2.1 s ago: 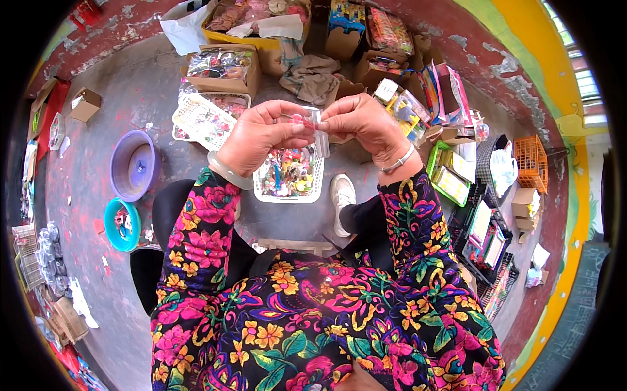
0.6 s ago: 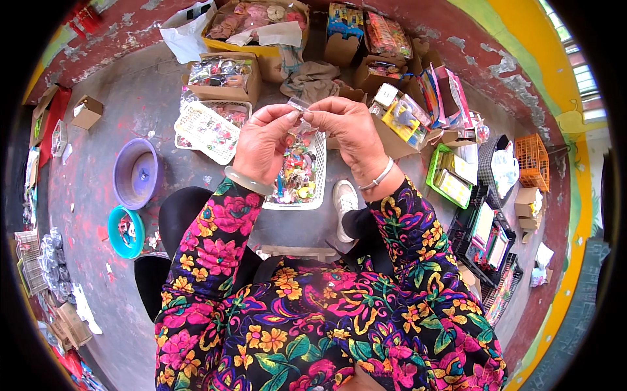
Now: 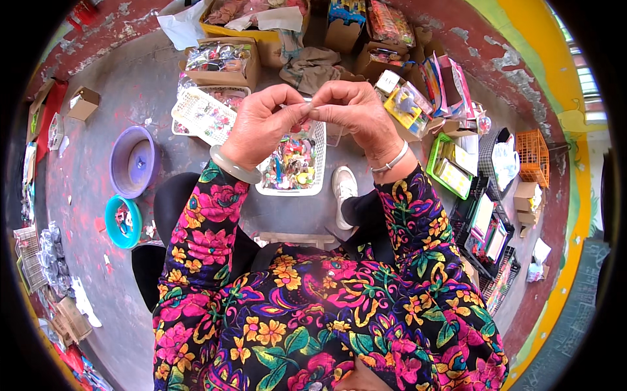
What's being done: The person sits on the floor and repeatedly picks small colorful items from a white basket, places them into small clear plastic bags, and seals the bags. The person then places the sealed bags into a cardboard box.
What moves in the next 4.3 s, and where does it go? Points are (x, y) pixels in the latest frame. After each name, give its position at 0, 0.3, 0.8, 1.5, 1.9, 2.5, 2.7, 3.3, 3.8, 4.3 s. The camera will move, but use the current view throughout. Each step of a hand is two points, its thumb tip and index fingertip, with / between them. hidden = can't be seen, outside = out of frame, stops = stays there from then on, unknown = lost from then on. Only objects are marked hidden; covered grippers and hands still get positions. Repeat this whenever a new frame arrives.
clear zip bag with red trinket: (303, 117) (305, 124) (306, 97) (307, 111) (303, 100) (304, 101) (304, 98) (302, 99) (299, 86) (276, 82)
left hand: (305, 107)/(306, 108) (305, 114)/(308, 118) (282, 92)/(290, 89) (291, 106)/(298, 106) (294, 106)/(301, 108) (305, 113)/(308, 111) (305, 110)/(309, 107) (299, 107)/(302, 112) (291, 94)/(299, 98) (267, 86)/(267, 89)
right hand: (313, 113)/(313, 109) (316, 122)/(317, 119) (326, 89)/(321, 89) (327, 86)/(328, 76) (309, 110)/(309, 105) (316, 110)/(317, 110) (315, 109)/(316, 108) (311, 107)/(313, 109) (304, 100)/(312, 101) (298, 89)/(300, 86)

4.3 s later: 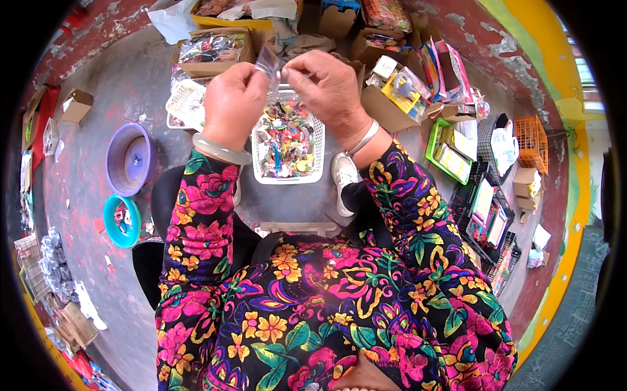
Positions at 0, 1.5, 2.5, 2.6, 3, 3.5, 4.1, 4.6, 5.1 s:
clear zip bag with red trinket: (268, 68) (263, 82) (289, 93) (292, 96) (297, 102) (298, 103) (296, 107) (295, 103) (296, 101)
small orange trinket: hidden (289, 108) (308, 83) (305, 95) hidden hidden hidden hidden hidden
left hand: (259, 73)/(260, 76) (251, 90)/(248, 93) (270, 99)/(269, 97) (274, 101)/(271, 100) (283, 104)/(281, 103) (284, 104)/(283, 103) (285, 110)/(287, 107) stops
right hand: (292, 75)/(294, 72) (295, 97)/(291, 99) (328, 84)/(322, 74) (326, 90)/(318, 81) (315, 98)/(304, 87) (312, 97)/(305, 88) (319, 111)/(312, 109) (315, 120)/(309, 113) (311, 119)/(306, 120)

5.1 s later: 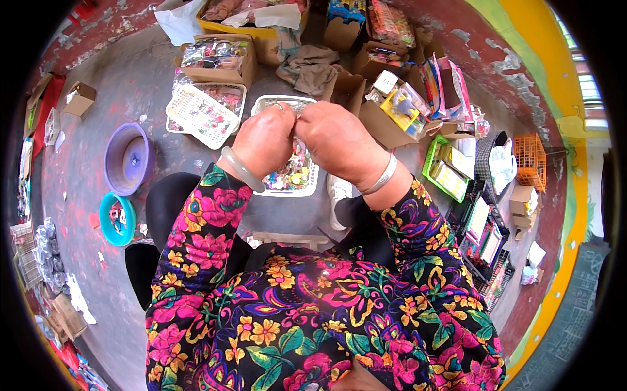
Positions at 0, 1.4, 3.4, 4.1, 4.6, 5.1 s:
clear zip bag with red trinket: (296, 115) (295, 88) (294, 97) (278, 84) (293, 81) (302, 107)
left hand: (284, 126)/(287, 125) (283, 97)/(281, 93) (287, 100)/(298, 101) (283, 95)/(288, 88) (291, 100)/(296, 85) (292, 100)/(296, 94)
right hand: (309, 135)/(304, 135) (317, 93)/(318, 91) (313, 116)/(311, 118) (310, 97)/(303, 92) (323, 87)/(315, 79) (316, 100)/(312, 95)

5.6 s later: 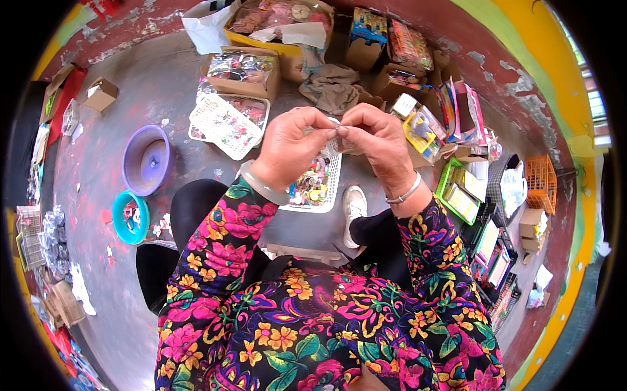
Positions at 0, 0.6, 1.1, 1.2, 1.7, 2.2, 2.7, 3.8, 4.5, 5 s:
clear zip bag with red trinket: (334, 132) (325, 134) (320, 138) (311, 128) (243, 152) hidden hidden hidden hidden hidden
left hand: (329, 131)/(330, 131) (316, 128)/(320, 129) (313, 131)/(316, 128) (300, 122)/(304, 121) (234, 148)/(235, 147) (238, 143)/(240, 142) (204, 82)/(219, 85) (247, 99)/(252, 109) (259, 104)/(263, 114) (307, 118)/(317, 117)
right hand: (345, 129)/(344, 132) (337, 122)/(333, 123) (324, 127)/(323, 126) (326, 117)/(323, 111) (336, 115)/(330, 114) (341, 113)/(334, 114) (453, 194)/(447, 194) (369, 226)/(368, 224) (385, 239)/(384, 238) (420, 141)/(406, 134)

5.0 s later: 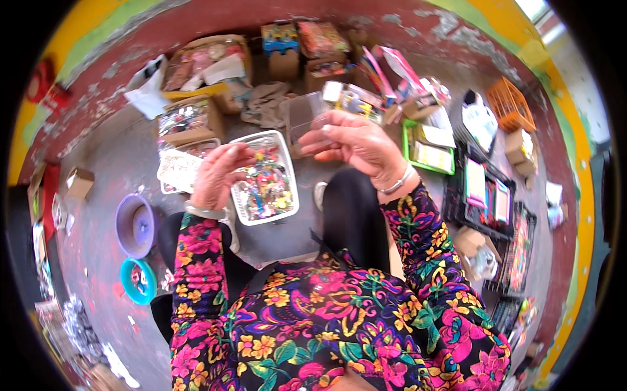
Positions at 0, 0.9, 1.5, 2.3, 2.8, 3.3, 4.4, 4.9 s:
small clear zip bag: (308, 117) (254, 157) (250, 159) (248, 163) (245, 152) (253, 162) (246, 163) (242, 163)
left hand: (230, 149)/(241, 144) (239, 158)/(244, 156) (237, 155)/(234, 150) (248, 162)/(253, 160) (242, 158)/(247, 158) (247, 161)/(253, 165) (242, 163)/(246, 171) (233, 163)/(231, 158)
right hand: (332, 127)/(319, 126) (264, 153)/(261, 156) (257, 151)/(257, 152) (256, 160)/(256, 161) (251, 158)/(257, 158) (258, 158)/(258, 158) (250, 156)/(257, 160) (249, 166)/(254, 164)

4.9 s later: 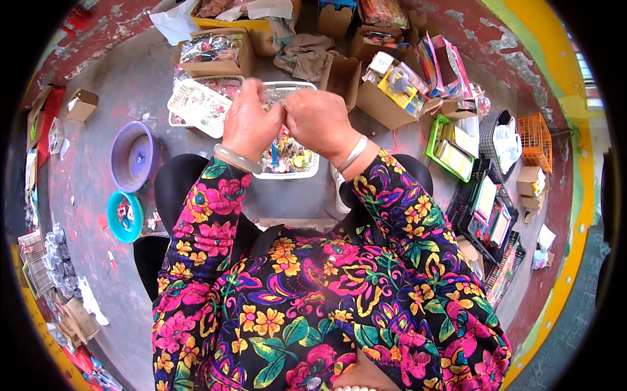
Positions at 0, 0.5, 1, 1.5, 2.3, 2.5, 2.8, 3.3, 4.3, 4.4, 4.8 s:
small clear zip bag: (281, 106) (257, 74) (233, 45) (268, 40) (270, 51) (272, 49) (265, 52) (296, 73) (302, 89) stops
small green trinket: hidden hidden hidden hidden hidden hidden (292, 113) (315, 66) hidden hidden hidden
left hand: (271, 103)/(268, 98) (271, 119)/(267, 120) (220, 51)/(219, 57) (255, 56)/(250, 60) (254, 64)/(250, 63) (254, 66)/(251, 65) (250, 67)/(248, 68) (278, 77)/(274, 81) (293, 87)/(291, 87) (296, 89)/(295, 88) (300, 90)/(298, 89)
right hand: (290, 111)/(295, 111) (286, 124)/(286, 122) (300, 102)/(298, 101) (280, 161)/(275, 156) (290, 119)/(296, 119) (289, 121)/(298, 122) (290, 107)/(291, 108) (331, 69)/(326, 59) (319, 85)/(313, 85) (321, 87)/(316, 87) (321, 89)/(319, 89)

